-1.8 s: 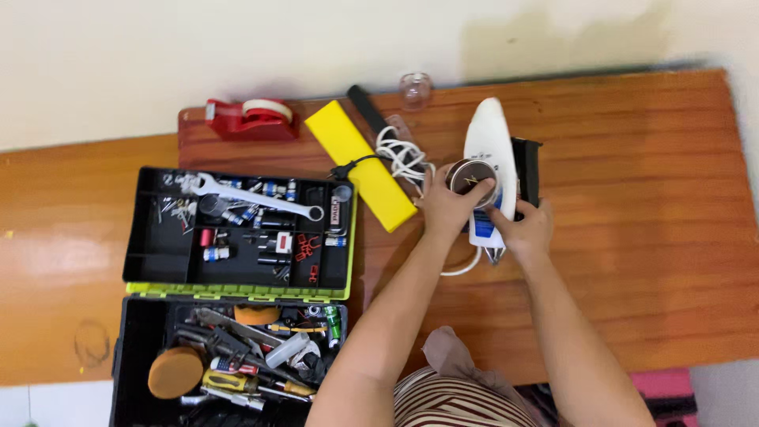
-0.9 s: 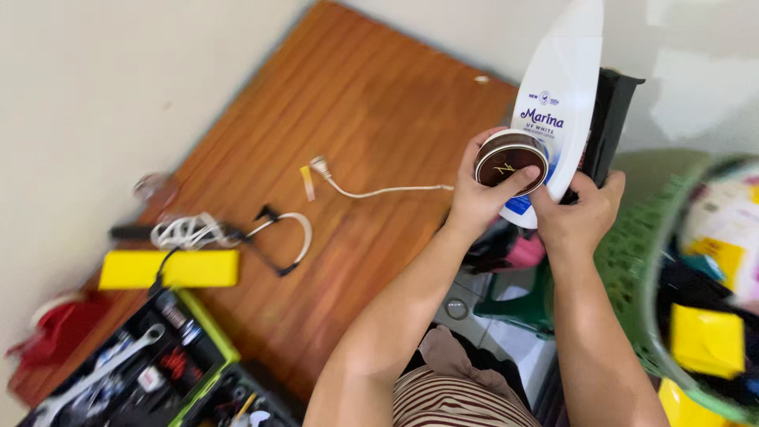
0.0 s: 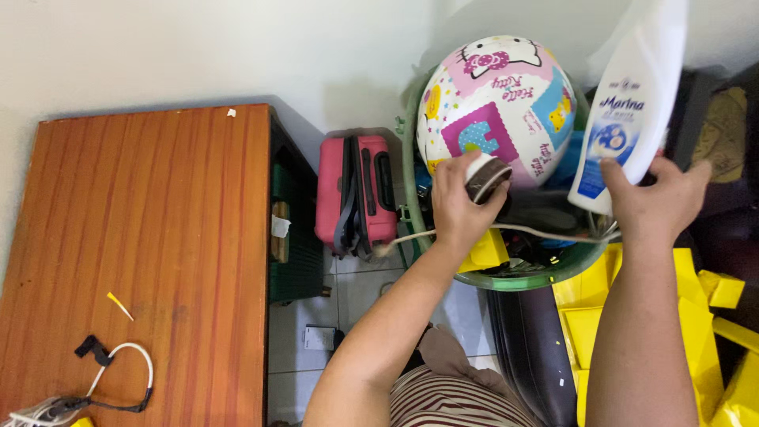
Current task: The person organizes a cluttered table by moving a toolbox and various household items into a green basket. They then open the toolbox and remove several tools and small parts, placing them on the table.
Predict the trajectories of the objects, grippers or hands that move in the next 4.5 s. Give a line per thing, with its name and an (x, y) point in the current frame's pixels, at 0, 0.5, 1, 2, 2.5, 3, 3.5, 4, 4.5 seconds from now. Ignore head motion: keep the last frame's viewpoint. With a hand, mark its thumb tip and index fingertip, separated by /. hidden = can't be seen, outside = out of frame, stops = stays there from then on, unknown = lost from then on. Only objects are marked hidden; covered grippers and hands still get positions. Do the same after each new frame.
small white jar with brown lid: (486, 178) (485, 197) (491, 191) (561, 196) (561, 196) hidden hidden hidden hidden
white Marina lotion bottle: (629, 104) (587, 118) (591, 115) (601, 99) stops
black clothes iron with white cord: (684, 125) (611, 130) (616, 128) (606, 142) stops
long yellow box: (81, 423) (81, 423) (81, 423) (81, 423) (81, 423) (81, 423) (81, 423) (81, 423) outside
black hair straightener wrapped in white cord: (42, 414) (42, 414) (42, 414) (42, 414) (42, 414) (42, 414) (42, 414) (42, 414) outside
left hand: (506, 185)/(478, 156) (502, 208)/(482, 177) (506, 206)/(485, 174) (539, 233)/(533, 162) (307, 238)/(236, 207) outside outside outside outside
right hand: (607, 171)/(640, 169) (551, 197)/(596, 150) (557, 187)/(606, 136) (595, 165)/(602, 142) (342, 220)/(334, 183) outside outside outside outside

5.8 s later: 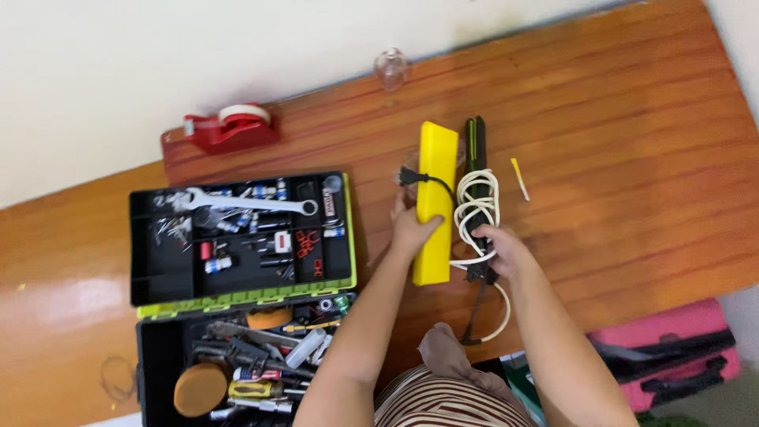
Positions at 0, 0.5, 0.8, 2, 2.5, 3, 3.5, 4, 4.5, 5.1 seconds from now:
long yellow box: (435, 203) (515, 203) (529, 223) outside outside outside outside outside hidden hidden
black hair straightener wrapped in white cord: (478, 196) (635, 230) (673, 275) outside outside outside outside hidden hidden hidden
clear plastic case: (412, 176) (547, 197) (618, 245) hidden hidden hidden hidden hidden hidden hidden
left hand: (439, 218)/(431, 204) (513, 220)/(500, 206) (532, 256)/(524, 212) outside outside outside outside (756, 269)/outside (400, 180)/(373, 130) (338, 160)/(295, 123)
right hand: (474, 231)/(468, 229) (608, 290)/(628, 256) (650, 337)/(676, 311) outside outside outside outside outside (615, 213)/(660, 161) (505, 134)/(508, 77)

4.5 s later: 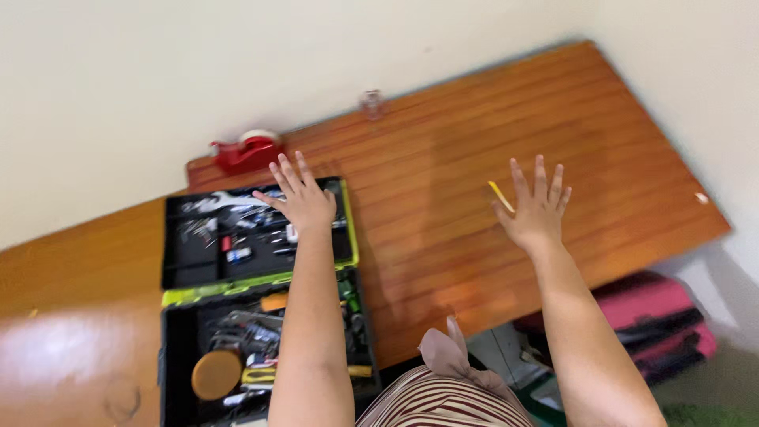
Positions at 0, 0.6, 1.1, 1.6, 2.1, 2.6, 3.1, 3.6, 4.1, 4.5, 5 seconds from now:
red tape dispenser: (247, 152) (247, 152) (247, 152) (247, 152) (247, 152) (227, 155) (231, 164) (278, 163) (373, 160) (495, 197) (701, 312)
clear pink glass perfume bottle: (372, 104) (372, 104) (372, 104) (372, 104) (372, 104) (375, 122) (382, 139) (387, 165) (455, 158) (577, 227) outside
left hand: (324, 192)/(294, 151) (274, 181)/(235, 151) (254, 171)/(223, 137) (241, 155)/(224, 125) (246, 150)/(233, 124) (247, 147)/(235, 133) (244, 155)/(237, 147) (291, 156)/(278, 147) (373, 169)/(370, 140) (486, 215)/(495, 176) (692, 333)/(712, 286)
right hand: (494, 205)/(515, 160) (411, 153)/(406, 110) (374, 142)/(370, 102) (340, 137)/(335, 102) (342, 136)/(338, 100) (349, 131)/(344, 101) (353, 127)/(356, 123) (359, 150)/(364, 144) (441, 142)/(444, 131) (586, 219)/(596, 213) outside

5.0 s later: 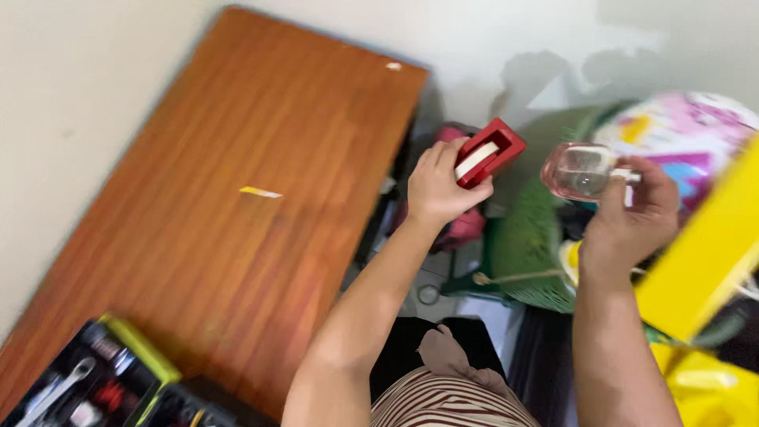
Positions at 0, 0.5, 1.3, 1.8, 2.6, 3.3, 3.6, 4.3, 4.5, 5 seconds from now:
red tape dispenser: (480, 158) (674, 203) (623, 180) (633, 178) outside outside outside outside outside hidden
clear pink glass perfume bottle: (581, 171) (742, 325) (645, 327) hidden hidden hidden hidden hidden hidden hidden
left hand: (488, 180)/(469, 140) (651, 205)/(621, 164) (605, 199)/(587, 154) (615, 211)/(596, 149) outside (751, 409)/outside (743, 394)/outside (743, 304)/outside (651, 248)/(676, 183) (318, 202)/(268, 153)
right hand: (617, 178)/(626, 167) outside (645, 317)/(664, 307) (606, 313)/(616, 299) (722, 336)/outside outside outside outside (666, 250)/(734, 218) (352, 201)/(357, 149)

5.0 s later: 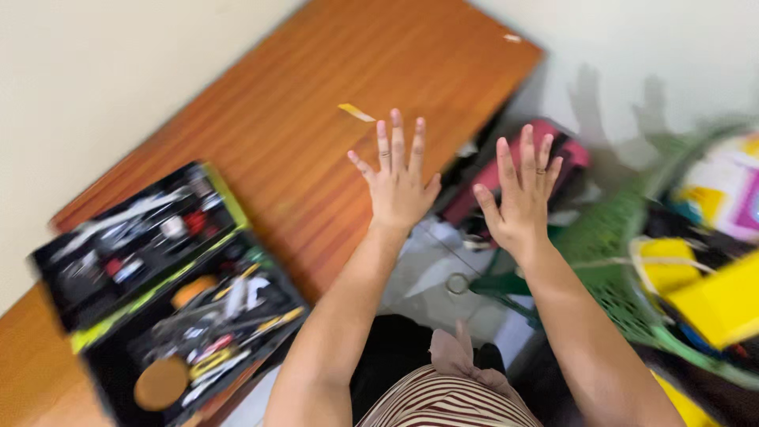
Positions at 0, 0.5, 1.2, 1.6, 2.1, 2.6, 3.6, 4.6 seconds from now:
black tool tray with small parts: (133, 247) (133, 247) (133, 247) (133, 247) (133, 247) (133, 247) (7, 279) (132, 197)
left hand: (437, 179)/(417, 120) (223, 209)/(159, 182) (181, 249)/(120, 240) (169, 255)/(113, 253) (110, 318)/(64, 312) (37, 327)/outside outside (78, 266)/(80, 269)
right hand: (475, 188)/(501, 140) (282, 194)/(269, 154) (244, 212)/(215, 186) (233, 236)/(210, 215) (177, 267)/(150, 255) (145, 244)/(135, 219) (164, 218)/(157, 206) (244, 158)/(236, 148)

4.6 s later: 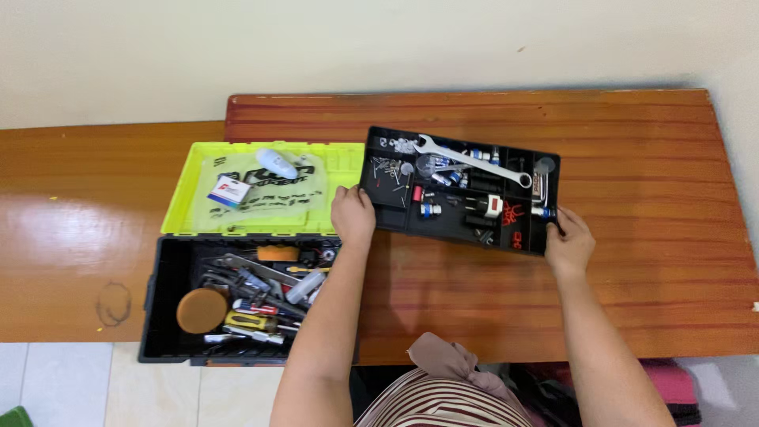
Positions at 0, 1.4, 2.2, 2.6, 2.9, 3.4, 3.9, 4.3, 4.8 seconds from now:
black tool tray with small parts: (458, 191) (507, 233) stops
large silver combination wrench: (472, 161) (472, 161) (499, 226) (515, 232) (584, 232) (610, 269) (626, 261) (655, 275) (655, 275)
small chrome socket with blue band: (542, 212) (542, 212) (542, 212) (542, 212) (542, 212) (542, 212) (542, 212) (575, 237) (620, 271)
left hand: (361, 191)/(357, 190) (448, 226)/(438, 187) (430, 243)/(425, 201) (424, 235)/(427, 219) (443, 248)/(438, 210) (463, 258)/(454, 211) (444, 252)/(427, 213) (443, 254)/(433, 216) (450, 259)/(447, 220)
right hand: (551, 224)/(555, 209) (533, 239)/(541, 211) (519, 256)/(526, 240) (533, 258)/(531, 262) (582, 271)/(577, 270) (608, 291)/(605, 291) (589, 289)/(617, 269) (559, 279)/(564, 253) (601, 270)/(614, 263)

